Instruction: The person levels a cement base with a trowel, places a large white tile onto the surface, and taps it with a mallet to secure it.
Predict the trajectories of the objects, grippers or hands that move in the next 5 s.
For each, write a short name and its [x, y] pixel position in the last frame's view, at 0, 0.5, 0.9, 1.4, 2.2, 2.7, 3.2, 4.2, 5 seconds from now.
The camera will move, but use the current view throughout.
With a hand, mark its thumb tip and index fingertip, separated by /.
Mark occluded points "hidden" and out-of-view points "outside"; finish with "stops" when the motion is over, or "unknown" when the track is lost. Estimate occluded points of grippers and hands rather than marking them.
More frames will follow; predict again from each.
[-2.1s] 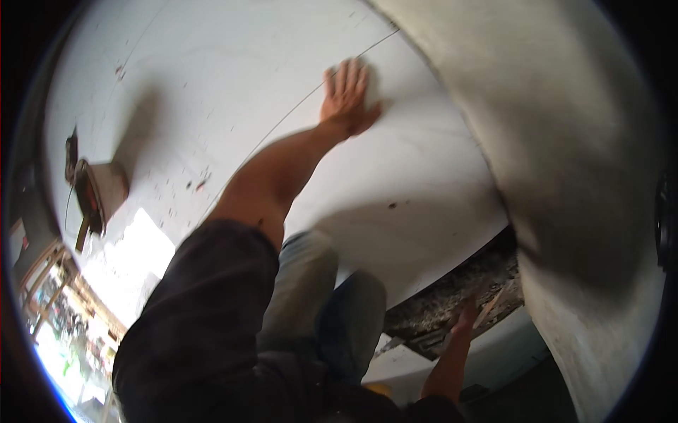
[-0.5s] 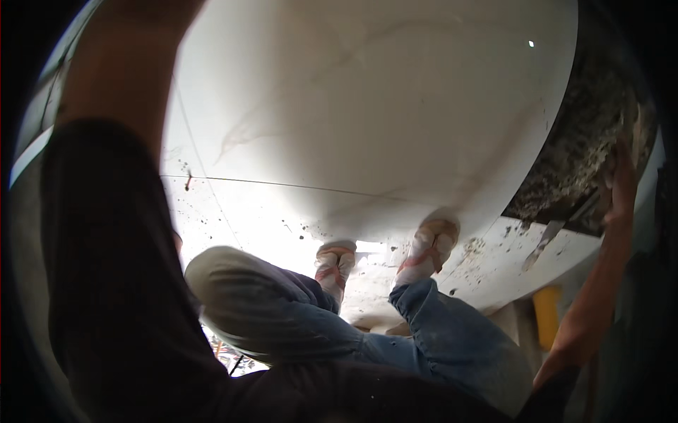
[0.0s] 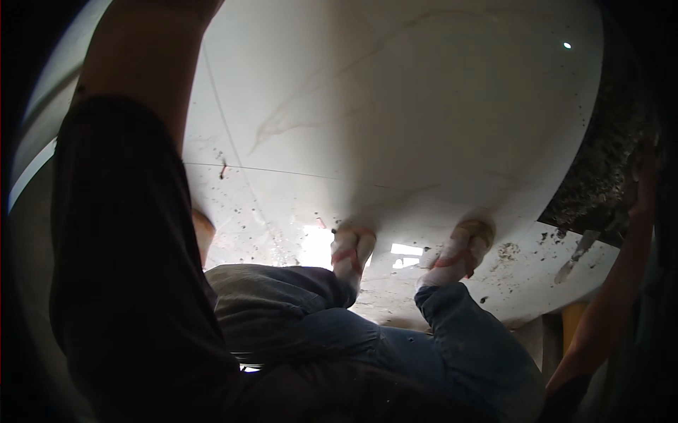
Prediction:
rubber mallet with wooden handle: hidden [628, 103] [615, 96] hidden [594, 30] hidden [615, 243] [462, 88] [647, 192]

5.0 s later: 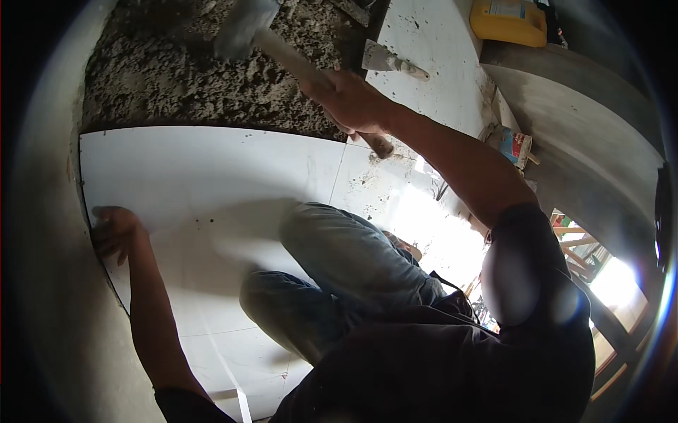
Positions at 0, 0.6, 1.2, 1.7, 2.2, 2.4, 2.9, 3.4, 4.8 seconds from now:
rubber mallet with wooden handle: [282, 55] [267, 127] [236, 220] [203, 240] [216, 209] [206, 222] [230, 222] stops
left hand: [101, 211]/[94, 235] [148, 247]/[132, 265] [187, 276]/[176, 283] [184, 277]/[179, 288] [182, 278]/[175, 289] [180, 272]/[172, 284] [180, 280]/[175, 290] [178, 270]/[175, 289] [318, 286]/[296, 297]
right hand: [302, 93]/[312, 103] [297, 168]/[307, 157] [278, 205]/[276, 201] [244, 212]/[241, 206] [261, 208]/[258, 202] [252, 203]/[249, 198] [316, 171]/[331, 156] [340, 167]/[356, 160] [359, 141]/[330, 131]

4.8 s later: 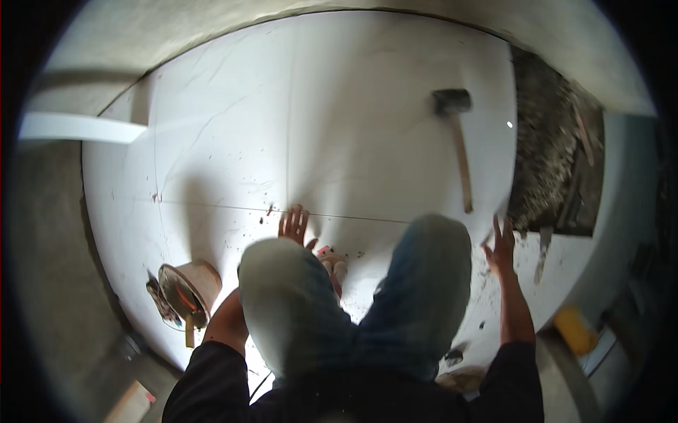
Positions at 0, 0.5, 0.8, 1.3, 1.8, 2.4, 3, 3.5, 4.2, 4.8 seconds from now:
rubber mallet with wooden handle: [459, 137] [459, 137] [459, 137] [459, 137] [470, 127] [472, 134] [477, 87] [456, 83] [460, 109] [498, 123]
left hand: [316, 241]/[305, 212] [331, 230]/[308, 207] [330, 235]/[313, 210] [305, 190]/[281, 170] unknown
right hand: [484, 249]/[499, 219] [475, 252]/[493, 233] [474, 238]/[493, 221] [458, 210]/[481, 195] [481, 180]/[491, 183] [470, 195]/[480, 188] [467, 121]/[466, 130] [463, 120]/[462, 123] [466, 153]/[461, 152] [490, 165]/[488, 171]

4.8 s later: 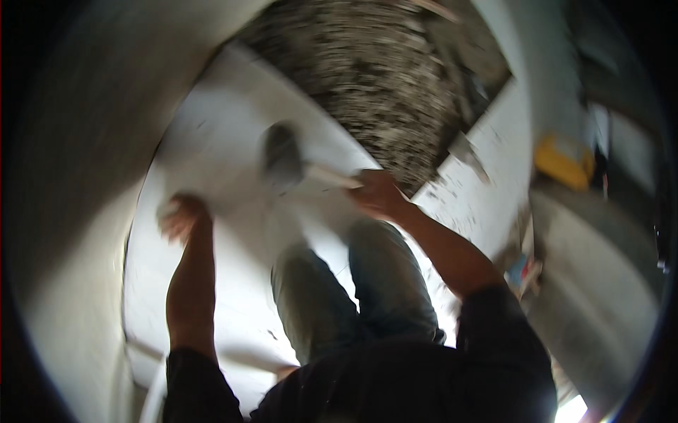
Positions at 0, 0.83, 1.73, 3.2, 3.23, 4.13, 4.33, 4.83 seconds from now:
rubber mallet with wooden handle: [316, 171] [392, 197] [340, 221] [229, 225] [228, 227] [184, 247] [182, 276] [179, 285]
left hand: [169, 202]/[161, 225] [243, 276]/[231, 293] [206, 263]/[185, 272] [145, 202]/[128, 201] [145, 202]/[128, 201] [145, 204]/[130, 204] [143, 206]/[129, 206] [152, 210]/[138, 209]
right hand: [349, 190]/[354, 189] [439, 157]/[444, 181] [408, 173]/[414, 182] [324, 167]/[350, 170] [324, 170]/[350, 172] [264, 193]/[281, 182] [251, 215]/[274, 204] [255, 233]/[275, 215]

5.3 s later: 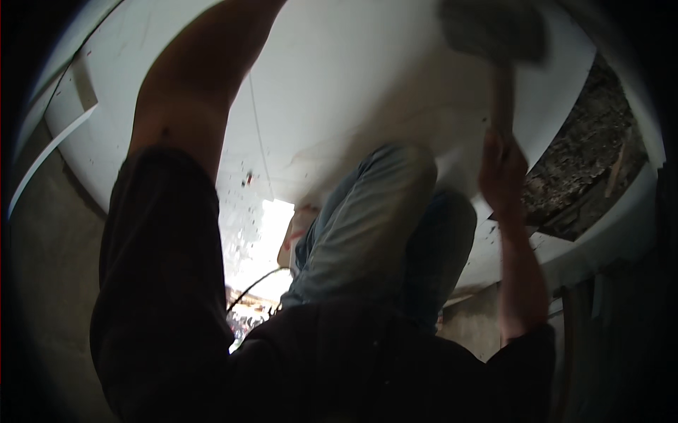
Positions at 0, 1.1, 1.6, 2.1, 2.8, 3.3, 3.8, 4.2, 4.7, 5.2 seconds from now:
rubber mallet with wooden handle: [501, 87] [538, 144] [536, 162] [516, 175] [540, 172] [528, 168] [499, 195] [538, 256] [481, 188] [469, 197]
left hand: outside [446, 110]/[452, 69] outside [322, 43]/[276, 26] [334, 122]/[297, 98] [316, 190]/[287, 174] [406, 207]/[432, 195] [446, 209]/[471, 202] [437, 195]/[452, 170] [438, 199]/[440, 161]
right hand: [484, 130]/[490, 135] [519, 168]/[515, 173] [519, 184]/[513, 186] [502, 193]/[500, 203] [531, 194]/[530, 215] [516, 190]/[518, 196] [483, 217]/[487, 216] [515, 261]/[507, 253] [472, 213]/[471, 212] [463, 217]/[469, 217]

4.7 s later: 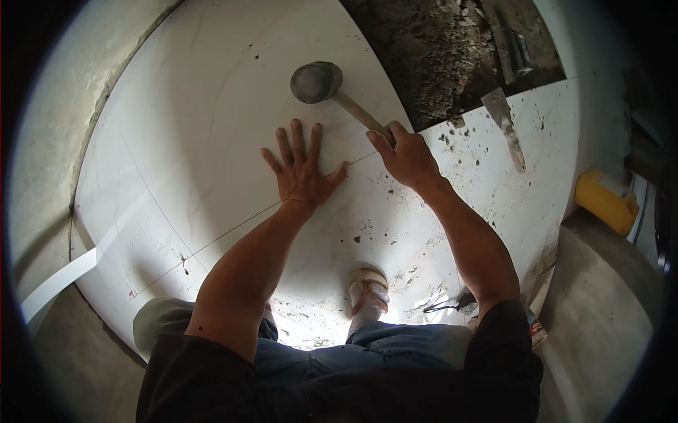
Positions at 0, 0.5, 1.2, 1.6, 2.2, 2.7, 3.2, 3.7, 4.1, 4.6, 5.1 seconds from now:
rubber mallet with wooden handle: [347, 105] [351, 126] [326, 141] [318, 115] [442, 88] [488, 92] [411, 93] [384, 123] [393, 125] [316, 33] [518, 186]
left hand: [342, 166]/[315, 125] [348, 170]/[309, 134] [348, 168]/[301, 131] unknown
right hand: [371, 136]/[388, 145] [367, 150]/[387, 149] [346, 162]/[366, 153] [349, 152]/[369, 147] [436, 125]/[440, 130] [475, 120]/[455, 139] [414, 121]/[411, 147] [382, 150]/[389, 170] [378, 153]/[385, 171] [324, 45]/[352, 56] [515, 218]/[510, 236]

